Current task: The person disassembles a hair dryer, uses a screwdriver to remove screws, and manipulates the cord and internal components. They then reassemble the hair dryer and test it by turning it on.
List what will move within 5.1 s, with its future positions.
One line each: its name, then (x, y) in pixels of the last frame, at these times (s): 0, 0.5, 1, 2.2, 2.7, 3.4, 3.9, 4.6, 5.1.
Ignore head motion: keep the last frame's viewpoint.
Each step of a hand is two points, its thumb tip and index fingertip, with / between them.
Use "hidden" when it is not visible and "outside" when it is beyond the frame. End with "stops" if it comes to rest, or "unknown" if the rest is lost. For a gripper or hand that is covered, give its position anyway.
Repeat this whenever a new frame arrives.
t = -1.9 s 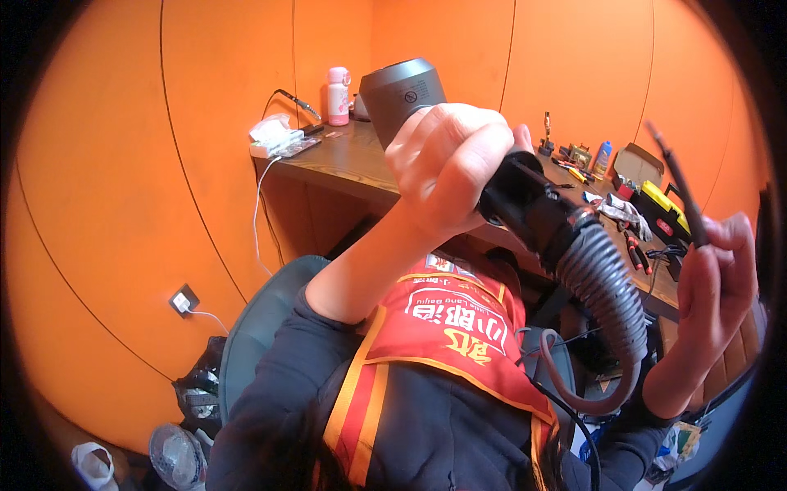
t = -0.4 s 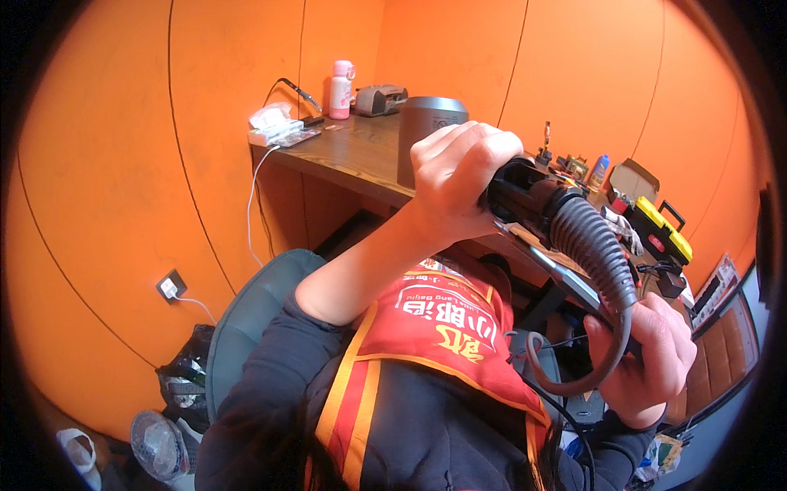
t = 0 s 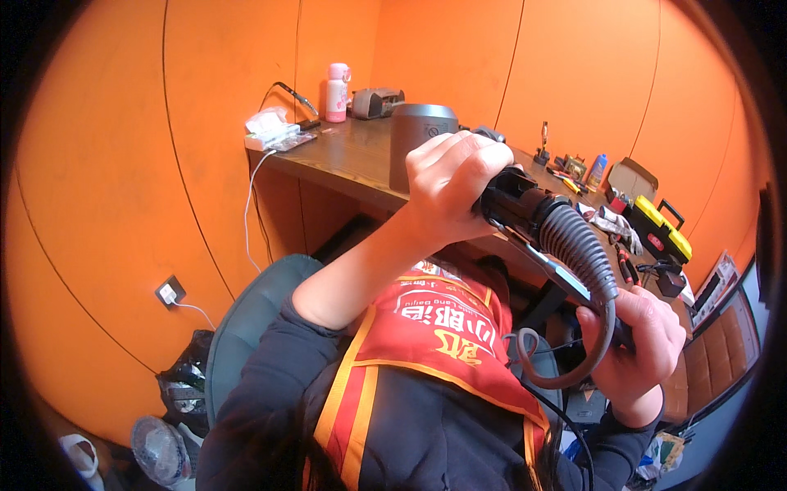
dark grey hair dryer: (449, 166) (447, 156) (443, 148) (441, 175) stops
grey precision screwdriver: (559, 273) (555, 193) (513, 190) (521, 196) (518, 202) stops
left hand: (514, 168)/(506, 155) (486, 168)/(491, 158) (477, 160)/(483, 153) (483, 188)/(485, 182) (479, 196)/(487, 178) stops
right hand: (578, 311)/(601, 284) (567, 198)/(568, 203) (523, 194)/(518, 200) (527, 199)/(527, 190) (526, 206)/(526, 195) stops

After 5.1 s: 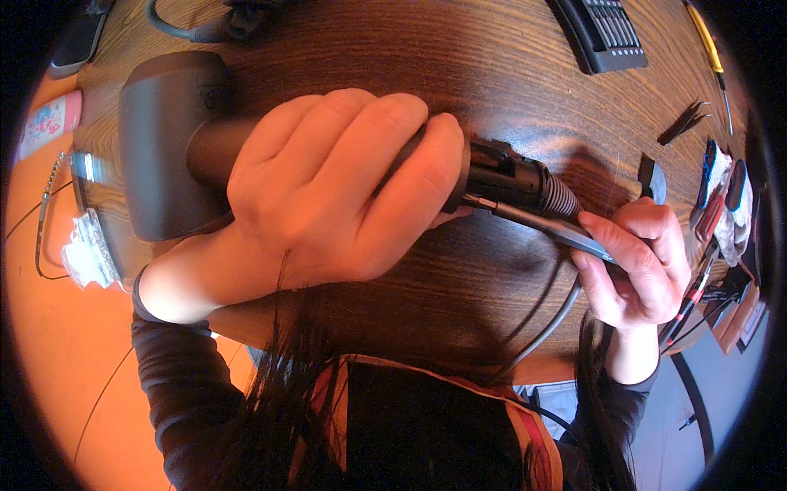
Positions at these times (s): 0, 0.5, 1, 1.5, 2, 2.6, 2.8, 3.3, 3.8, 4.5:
dark grey hair dryer: (246, 153) (247, 155) (258, 152) (269, 158) stops
grey precision screwdriver: (553, 226) (551, 225) (585, 213) (702, 189) (702, 218) hidden hidden hidden hidden hidden
left hand: (421, 181)/(440, 116) (422, 183)/(444, 115) (449, 244)/(465, 125) (324, 281)/(286, 124) (91, 126)/(70, 120) (214, 144)/(194, 73) (235, 140)/(221, 67) (290, 137)/(293, 54) (320, 144)/(334, 61) (302, 114)/(329, 37)
right hand: (570, 248)/(587, 217) (568, 244)/(585, 212) (588, 232)/(609, 202) (689, 223)/(675, 182) (697, 243)/(672, 219) unknown

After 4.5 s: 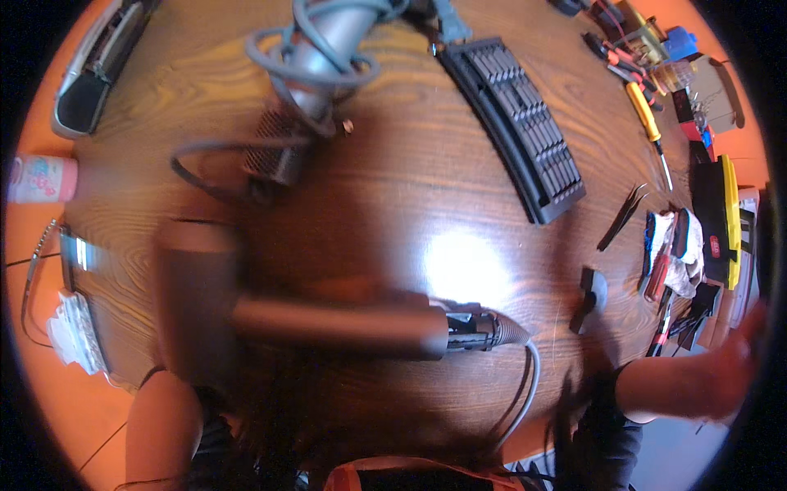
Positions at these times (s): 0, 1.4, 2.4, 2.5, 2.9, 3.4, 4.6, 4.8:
grey precision screwdriver: hidden (531, 342) (569, 424) (539, 401) (525, 355) (521, 348) (517, 351) (517, 355)
left hand: (315, 291)/(331, 220) (408, 344)/(425, 295) (411, 354)/(434, 339) (415, 340)/(434, 322) (424, 322)/(436, 300) (417, 318)/(434, 298) stops

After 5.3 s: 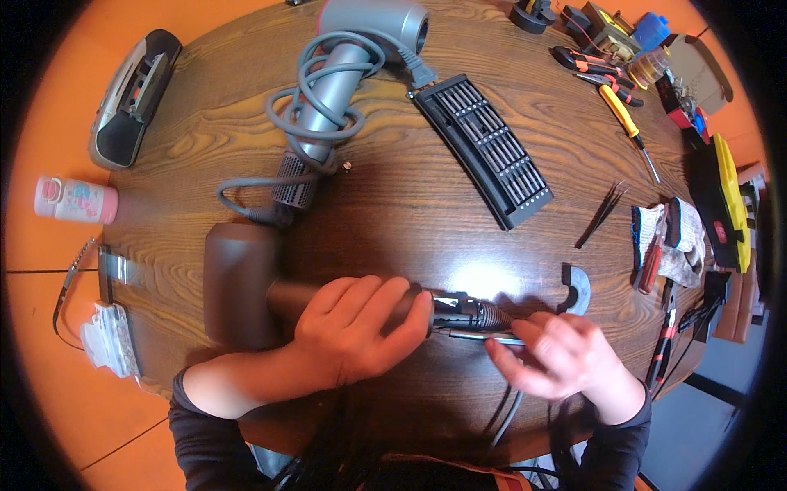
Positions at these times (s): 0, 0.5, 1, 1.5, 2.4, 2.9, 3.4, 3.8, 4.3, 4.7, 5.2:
dark grey hair dryer: (296, 300) (296, 301) (299, 301) (305, 301) (305, 299) (325, 293) (327, 288) (399, 301) (363, 369) (345, 364) (378, 272)
grey precision screwdriver: (494, 338) (489, 346) (484, 340) (485, 336) (491, 341) (579, 241) (497, 273) stops
small round metal button: (347, 166) (347, 166) (347, 166) (347, 166) (347, 166) hidden hidden hidden hidden (346, 170) (376, 158)
left hand: (406, 316)/(417, 299) (408, 319)/(419, 302) (411, 315)/(421, 296) (422, 310)/(425, 299) (425, 328)/(422, 293) (430, 309)/(431, 300) (446, 415)/(455, 403) (437, 432)/(436, 422) (418, 419)/(471, 357) (408, 429)/(463, 361) (425, 344)/(433, 291)
right hand: (509, 344)/(496, 340) (495, 365)/(491, 351) (495, 360)/(492, 346) (509, 336)/(498, 326) (504, 352)/(499, 342) (599, 250)/(591, 227) (456, 361)/(433, 305) (484, 355)/(479, 302) (558, 307)/(499, 321) (370, 184)/(366, 158) (417, 170)/(410, 137)

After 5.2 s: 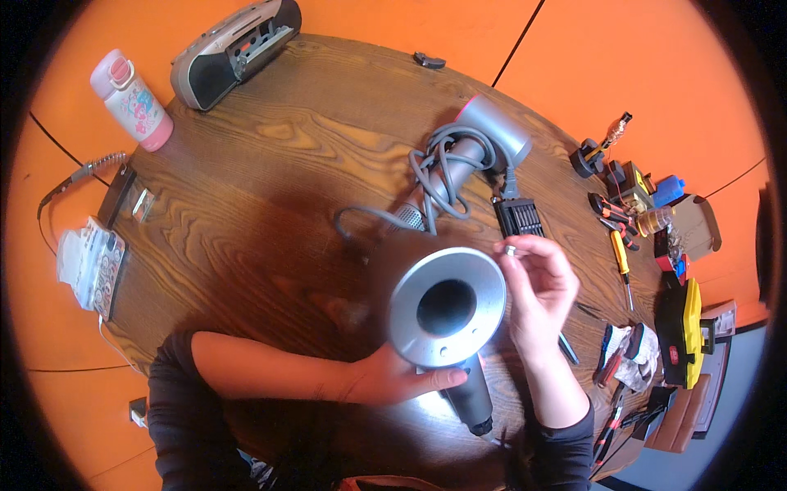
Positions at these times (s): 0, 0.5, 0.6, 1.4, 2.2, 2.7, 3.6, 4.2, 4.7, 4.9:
dark grey hair dryer: (440, 322) (444, 309) (445, 309) (448, 308) (451, 307) (451, 307) (454, 307) (461, 308) stops
small round metal button: (509, 250) (489, 358) (496, 349) (479, 349) (469, 350) (470, 351) (471, 352) (471, 357) hidden hidden
right hand: (504, 261)/(510, 239) (479, 369)/(488, 350) (493, 364)/(495, 339) (480, 359)/(484, 347) (475, 365)/(479, 348) (472, 367)/(475, 346) (474, 361)/(477, 343) (476, 363)/(485, 344) (476, 363)/(487, 342) (477, 369)/(486, 350)

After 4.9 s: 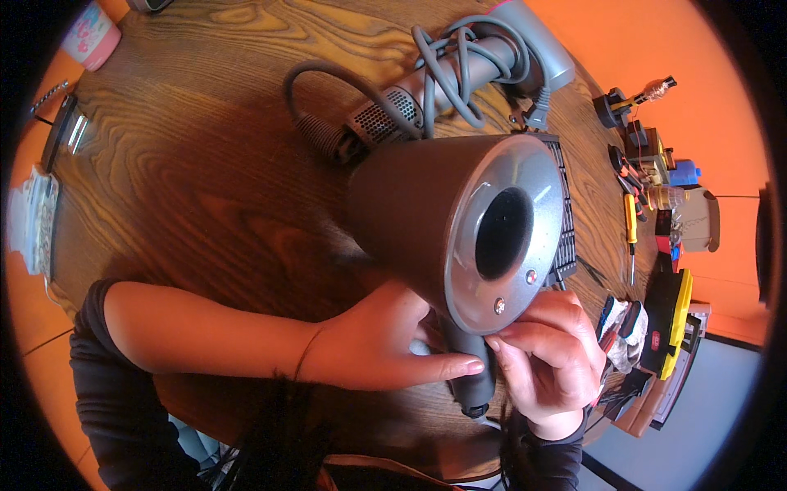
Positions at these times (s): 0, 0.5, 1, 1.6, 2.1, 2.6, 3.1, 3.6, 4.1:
dark grey hair dryer: (464, 252) (459, 253) (462, 256) (461, 256) (461, 256) (460, 260) (464, 267) (417, 294) (385, 297)
left hand: (472, 377)/(478, 327) (470, 376)/(479, 314) (473, 376)/(480, 314) (474, 376)/(479, 317) (474, 378)/(479, 330) (475, 375)/(476, 332) (472, 381)/(472, 339) (453, 383)/(472, 321) (425, 387)/(462, 346)
right hand: (483, 347)/(505, 328) (483, 336)/(501, 319) (487, 337)/(508, 314) (506, 328)/(510, 312) (494, 329)/(507, 263) (494, 335)/(484, 259) (494, 342)/(489, 260) (480, 336)/(476, 294) (508, 186)/(517, 137)

